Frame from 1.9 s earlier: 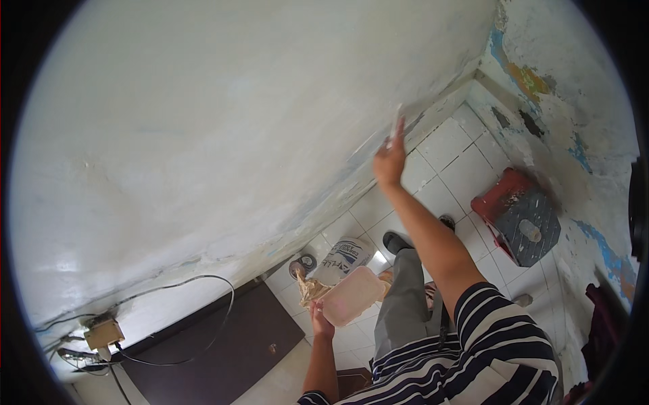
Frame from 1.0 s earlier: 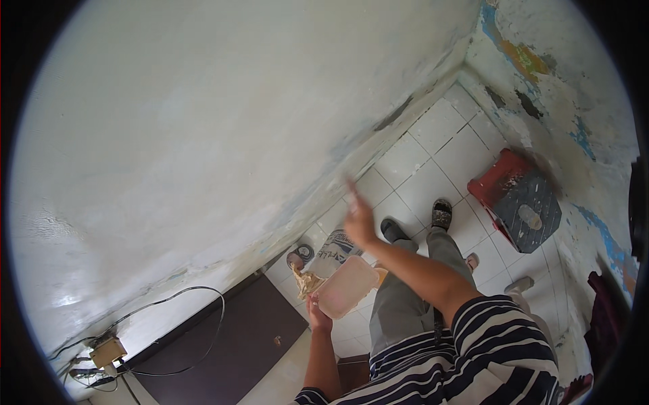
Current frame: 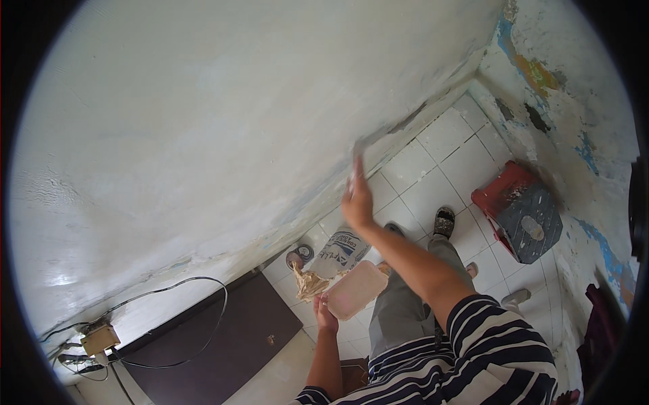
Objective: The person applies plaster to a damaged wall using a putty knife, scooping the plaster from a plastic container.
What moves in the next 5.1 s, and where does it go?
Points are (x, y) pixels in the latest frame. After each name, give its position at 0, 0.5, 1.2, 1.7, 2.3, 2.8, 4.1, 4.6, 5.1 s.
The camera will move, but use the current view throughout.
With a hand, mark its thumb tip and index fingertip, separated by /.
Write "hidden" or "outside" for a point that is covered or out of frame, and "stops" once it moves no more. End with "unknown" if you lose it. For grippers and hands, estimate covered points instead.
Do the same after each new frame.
pink plastic container: (355, 291) (353, 296) (351, 304) (345, 312) (355, 291) (398, 225) (411, 225) (417, 227) (404, 234)
plaster-covered red putty knife: (356, 162) (380, 131) (347, 154) (359, 160) (362, 227) (406, 236) (443, 224) (448, 237) (449, 218)
left hand: (325, 295)/(326, 296) (322, 301)/(325, 302) (323, 309)/(326, 310) (321, 318)/(324, 319) (327, 297)/(330, 298) (361, 230)/(363, 239) (403, 223)/(382, 226) (410, 216)/(393, 223) (385, 232)/(377, 240)
right hand: (350, 182)/(359, 157) (366, 150)/(387, 126) (338, 171)/(352, 149) (345, 173)/(363, 152) (387, 232)/(381, 221) (430, 254)/(408, 241) (456, 221)/(441, 212) (439, 222)/(434, 218) (466, 204)/(454, 197)

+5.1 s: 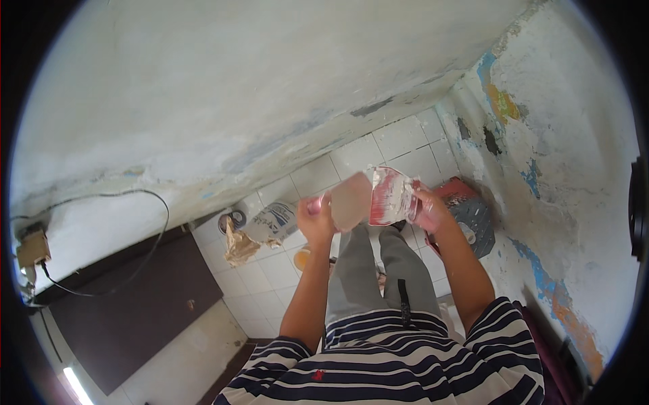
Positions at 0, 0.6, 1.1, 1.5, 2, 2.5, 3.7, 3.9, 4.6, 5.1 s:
pink plastic container: (347, 201) (314, 241) (266, 261) (264, 262) (267, 256) (268, 255) (275, 257) (276, 258) (265, 258) (277, 258)
plaster-covered red putty knife: (392, 196) (368, 134) (295, 135) (318, 138) (328, 126) (324, 122) (339, 115) (273, 162) (297, 165) (285, 178)
left hand: (330, 195)/(320, 202) (291, 235)/(286, 244) (246, 261)/(244, 267) (244, 263)/(244, 269) (247, 256)/(246, 262) (247, 256)/(247, 260) (253, 260)/(252, 264) (254, 259)/(254, 264) (244, 263)/(245, 265) (255, 262)/(255, 266)
right hand: (410, 187)/(401, 179) (369, 147)/(372, 132) (275, 153)/(293, 139) (300, 145)/(325, 131) (312, 145)/(336, 130) (307, 141)/(328, 125) (324, 127)/(343, 113) (277, 175)/(286, 154) (292, 174)/(303, 159) (287, 186)/(289, 172)

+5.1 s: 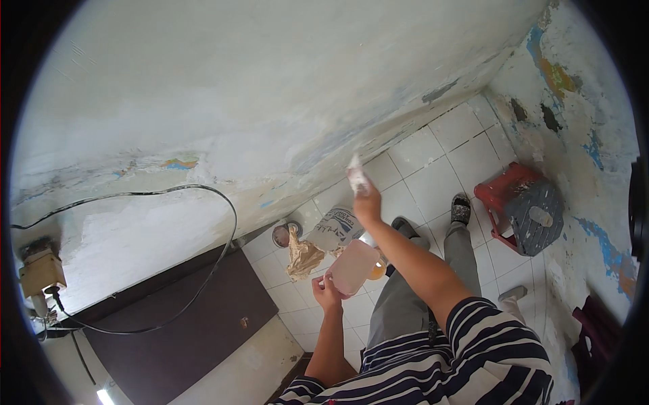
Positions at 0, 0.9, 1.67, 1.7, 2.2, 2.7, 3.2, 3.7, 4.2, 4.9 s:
pink plastic container: (352, 267) (433, 175) (445, 154) (443, 154) (448, 169) (447, 168) (444, 164) (448, 156) (450, 156) (450, 179)
plaster-covered red putty knife: (357, 175) (488, 141) (479, 183) (480, 184) (495, 155) (507, 153) (503, 137) (471, 152) (464, 164) (472, 170)
left hand: (327, 274)/(326, 279) (407, 183)/(401, 185) (397, 151)/(400, 163) (395, 151)/(399, 163) (420, 172)/(408, 175) (417, 170)/(408, 175) (409, 171)/(404, 176) (447, 170)/(421, 166) (440, 155)/(417, 155) (430, 165)/(420, 173)
right hand: (360, 184)/(361, 169) (508, 156)/(499, 137) (500, 201)/(481, 192) (502, 203)/(483, 194) (513, 168)/(501, 157) (520, 162)/(512, 152) (519, 154)/(515, 140) (487, 159)/(477, 151) (473, 165)/(471, 162) (475, 168)/(473, 164)

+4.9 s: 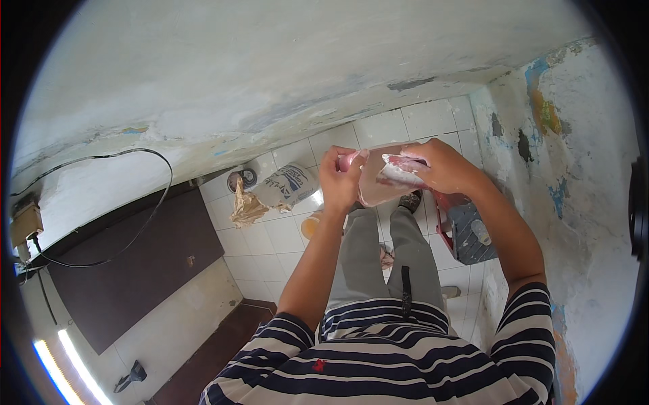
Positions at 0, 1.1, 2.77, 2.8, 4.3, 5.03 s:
pink plastic container: (381, 172) (369, 157) (387, 188) (388, 188) (306, 249) (271, 259)
plaster-covered red putty knife: (403, 171) (413, 183) (397, 195) (394, 195) (364, 130) (315, 127)
left hand: (363, 155)/(355, 159) (376, 164)/(351, 160) (374, 170)/(366, 163) (375, 169)/(367, 163) (280, 236)/(281, 240) (246, 254)/(247, 258)
right hand: (406, 170)/(407, 166) (422, 172)/(413, 162) (398, 197)/(392, 190) (397, 196)/(392, 190) (360, 146)/(361, 136) (279, 144)/(296, 126)

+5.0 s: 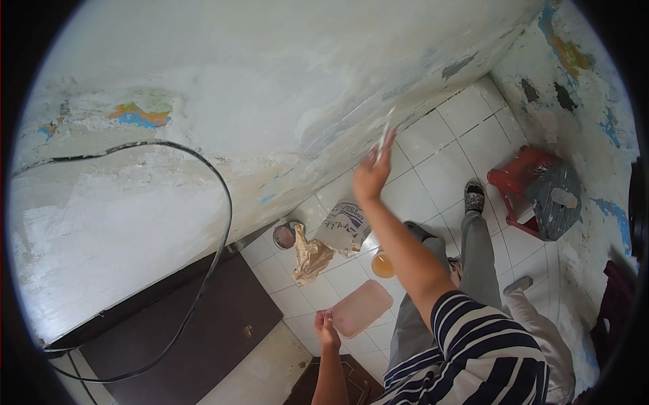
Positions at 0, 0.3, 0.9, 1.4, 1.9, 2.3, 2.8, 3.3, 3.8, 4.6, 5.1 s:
pink plastic container: (360, 309) (364, 297) (362, 296) (361, 295) (359, 295) (366, 296) (367, 297) (363, 300) (367, 297) (364, 296) (355, 299)
plaster-covered red putty knife: (385, 134) (309, 175) (328, 173) (348, 165) (343, 163) (309, 177) (310, 166) (318, 163) (309, 186) (371, 151) (312, 171)
left hand: (327, 311)/(330, 315) (332, 300)/(334, 304) (330, 302)/(332, 307) (329, 299)/(331, 302) (326, 299)/(329, 302) (334, 298)/(336, 301) (339, 301)/(341, 303) (335, 305)/(337, 308) (337, 301)/(339, 305) (332, 301)/(334, 304) (331, 299)/(333, 302)
right hand: (346, 165)/(363, 137) (321, 194)/(314, 168) (331, 200)/(333, 165) (343, 189)/(349, 155) (340, 188)/(347, 154) (321, 199)/(322, 165) (315, 191)/(320, 161) (314, 184)/(322, 158) (320, 206)/(323, 175) (363, 167)/(378, 135) (319, 204)/(314, 174)

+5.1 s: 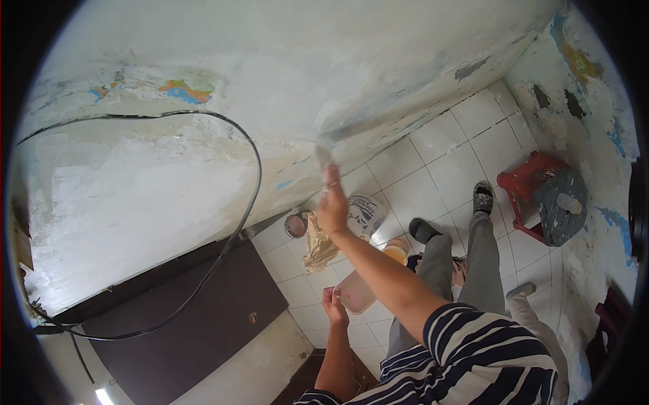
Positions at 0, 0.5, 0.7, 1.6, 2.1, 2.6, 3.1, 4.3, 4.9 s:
pink plastic container: (359, 290) (362, 285) (363, 282) (369, 280) (380, 273) (402, 260) (425, 258) (394, 266) (396, 259)
plaster-covered red putty knife: (326, 162) (321, 165) (418, 115) (410, 93) (473, 64) (417, 124) (428, 88) (493, 76) (407, 167)
left hand: (336, 288)/(338, 291) (332, 289)/(335, 293) (331, 287)/(333, 291) (337, 286)/(339, 290) (345, 279)/(347, 283) (369, 270)/(369, 272) (399, 266)/(397, 268) (367, 276)/(366, 277) (370, 272)/(368, 272)
right hand: (330, 194)/(327, 164) (337, 190)/(334, 163) (407, 134)/(424, 109) (402, 110)/(415, 83) (457, 87)/(472, 66) (414, 141)/(418, 114) (422, 108)/(428, 80) (476, 91)/(488, 74) (415, 187)/(413, 172)

